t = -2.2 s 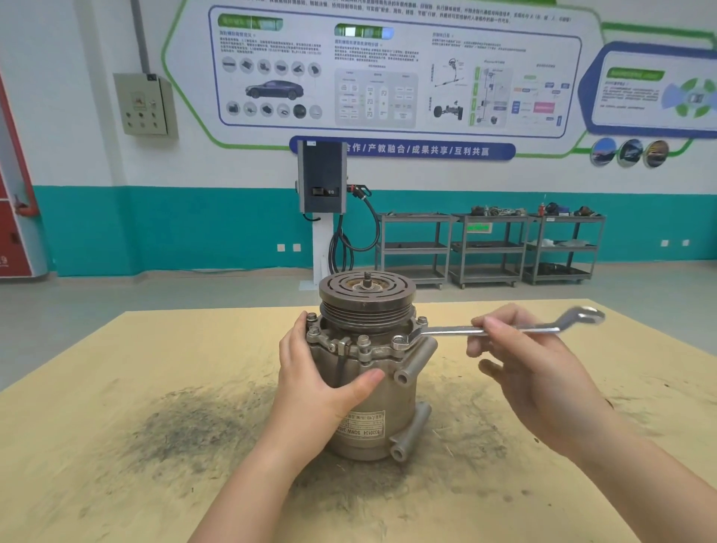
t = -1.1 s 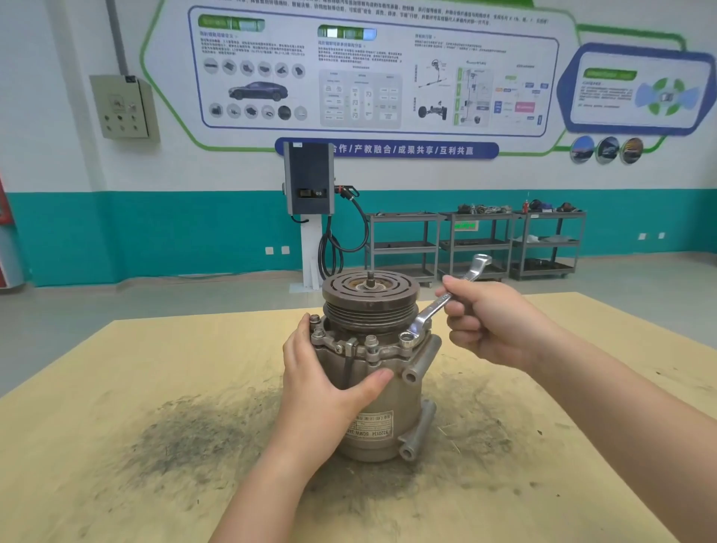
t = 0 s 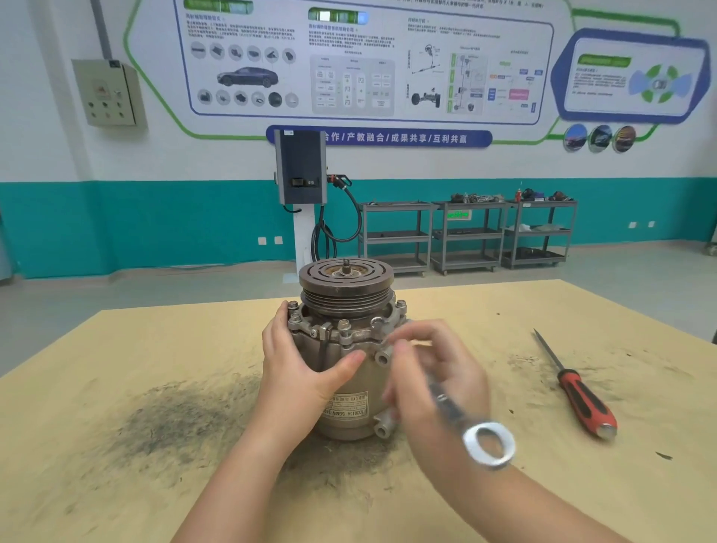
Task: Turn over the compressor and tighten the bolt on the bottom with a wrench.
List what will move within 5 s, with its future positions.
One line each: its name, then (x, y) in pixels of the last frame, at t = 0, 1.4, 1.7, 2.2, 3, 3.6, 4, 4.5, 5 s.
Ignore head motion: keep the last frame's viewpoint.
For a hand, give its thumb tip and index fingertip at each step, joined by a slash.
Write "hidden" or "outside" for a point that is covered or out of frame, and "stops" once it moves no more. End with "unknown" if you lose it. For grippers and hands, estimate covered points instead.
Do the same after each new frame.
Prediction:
silver offset ring wrench: (428, 384) (477, 343) (410, 372) (502, 311) (414, 373) (495, 313) (486, 303) (485, 306) (492, 311)
left hand: (363, 357)/(288, 295) (364, 357)/(288, 292) (367, 357)/(291, 293) (404, 349)/(287, 319) (365, 353)/(294, 289) (351, 350)/(303, 290) (347, 344)/(308, 289) (351, 354)/(305, 296) (348, 349)/(304, 296)
right hand: (392, 345)/(381, 349) (431, 295)/(416, 330) (376, 308)/(376, 357) (477, 274)/(478, 271) (379, 331)/(385, 322) (460, 281)/(458, 270) (447, 280)/(443, 265) (472, 267)/(457, 278) (469, 272)/(460, 283)

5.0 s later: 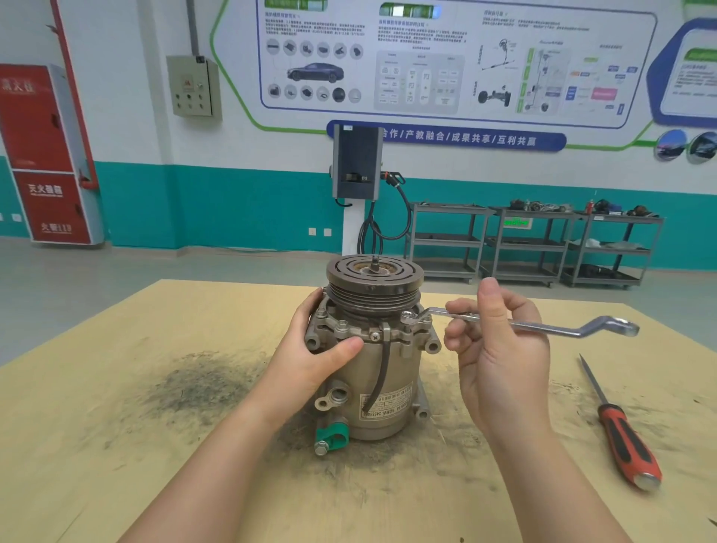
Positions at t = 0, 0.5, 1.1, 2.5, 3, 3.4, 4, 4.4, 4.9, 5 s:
silver offset ring wrench: (515, 325) (472, 367) (519, 316) (515, 317) (395, 370) (516, 312) (493, 352) (391, 371) (516, 320) (509, 319)
right hand: (492, 279)/(485, 291) (453, 332)/(429, 336) (507, 303)/(505, 292) (512, 295)/(497, 295) (364, 350)/(365, 339) (518, 296)/(494, 294) (468, 315)/(436, 318) (366, 349)/(364, 339) (499, 307)/(478, 309) (499, 307)/(483, 306)

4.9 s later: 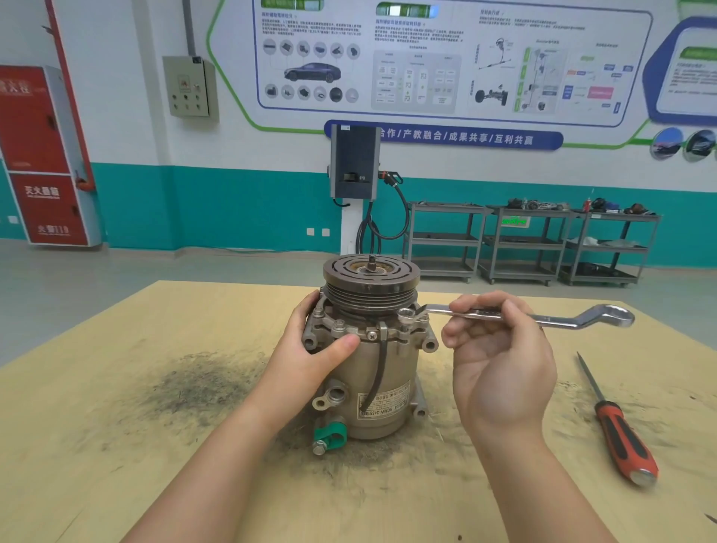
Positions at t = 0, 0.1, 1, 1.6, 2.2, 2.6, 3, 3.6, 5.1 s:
silver offset ring wrench: (512, 318) (505, 317) (472, 360) (518, 317) (513, 348) (352, 364) (536, 325) (508, 311) (484, 377)
right hand: (495, 306)/(474, 307) (495, 305)/(479, 304) (427, 320)/(401, 320) (501, 300)/(481, 302) (506, 309)/(485, 342) (337, 357)/(336, 351) (508, 304)/(490, 301) (491, 304)/(482, 301) (459, 329)/(432, 345)

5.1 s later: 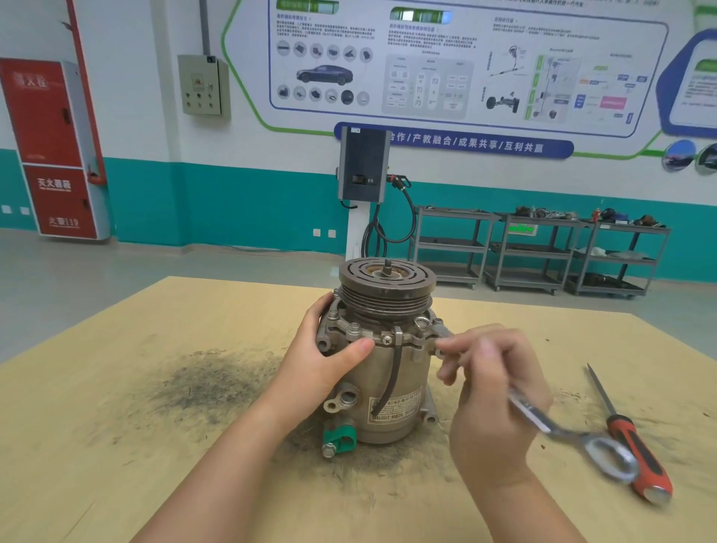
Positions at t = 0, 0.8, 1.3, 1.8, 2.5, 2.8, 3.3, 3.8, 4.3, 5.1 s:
silver offset ring wrench: (504, 387) (547, 335) (522, 338) (389, 370) (530, 327) (528, 344) (388, 370) (535, 333) (525, 346) (546, 337)
right hand: (478, 337)/(452, 353) (517, 313)/(519, 307) (493, 325)/(500, 318) (372, 359)/(375, 344) (504, 314)/(498, 308) (509, 314)/(502, 314) (364, 360)/(369, 344) (522, 315)/(502, 311) (513, 319)/(502, 321) (527, 316)/(507, 310)

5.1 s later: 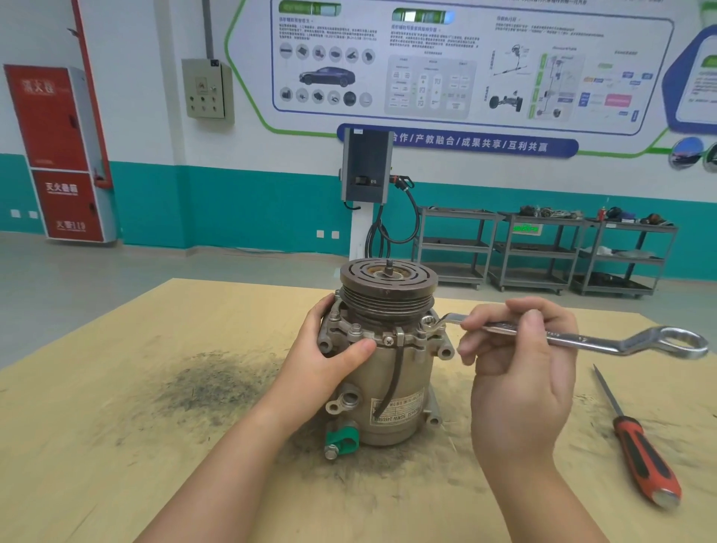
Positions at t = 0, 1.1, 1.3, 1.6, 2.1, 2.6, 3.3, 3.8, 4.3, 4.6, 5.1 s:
silver offset ring wrench: (549, 337) (537, 327) (518, 331) (530, 331) (534, 366) (383, 368) (518, 322) (525, 330) (368, 371) (528, 346) (529, 324)
right hand: (530, 316)/(509, 311) (514, 301)/(496, 307) (502, 314)/(498, 312) (510, 310)/(501, 312) (517, 325)/(503, 337) (365, 360)/(365, 346) (504, 314)/(508, 308) (504, 319)/(505, 311) (366, 364)/(359, 345) (485, 314)/(465, 298) (502, 315)/(501, 305)

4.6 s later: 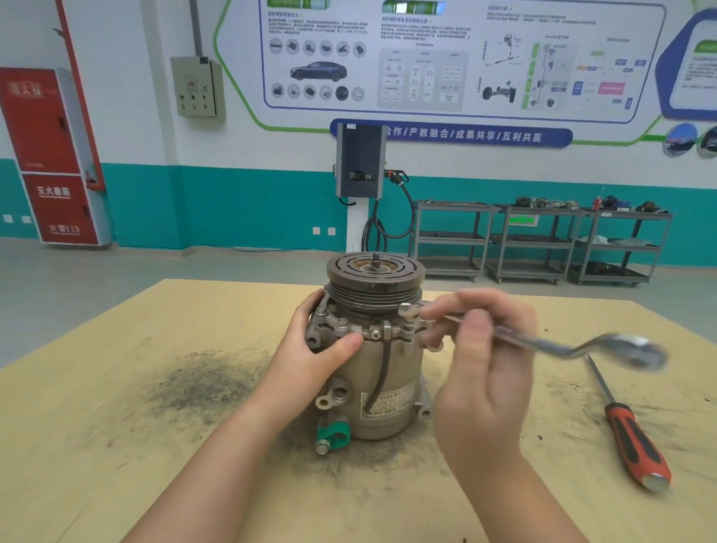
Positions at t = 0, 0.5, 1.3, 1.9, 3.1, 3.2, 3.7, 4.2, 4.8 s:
silver offset ring wrench: (510, 335) (515, 313) (515, 320) (337, 355) (505, 378) (429, 383) (513, 328) (515, 318) (517, 359)
left hand: (361, 340)/(331, 288) (364, 338)/(331, 287) (359, 337)/(329, 285) (368, 354)/(337, 295) (363, 338)/(330, 286) stops
right hand: (467, 304)/(447, 288) (489, 305)/(487, 295) (487, 305)/(483, 297) (330, 365)/(325, 342) (480, 318)/(454, 345) (396, 335)/(387, 362) (481, 299)/(445, 303) (496, 307)/(483, 298) (510, 310)/(477, 331)

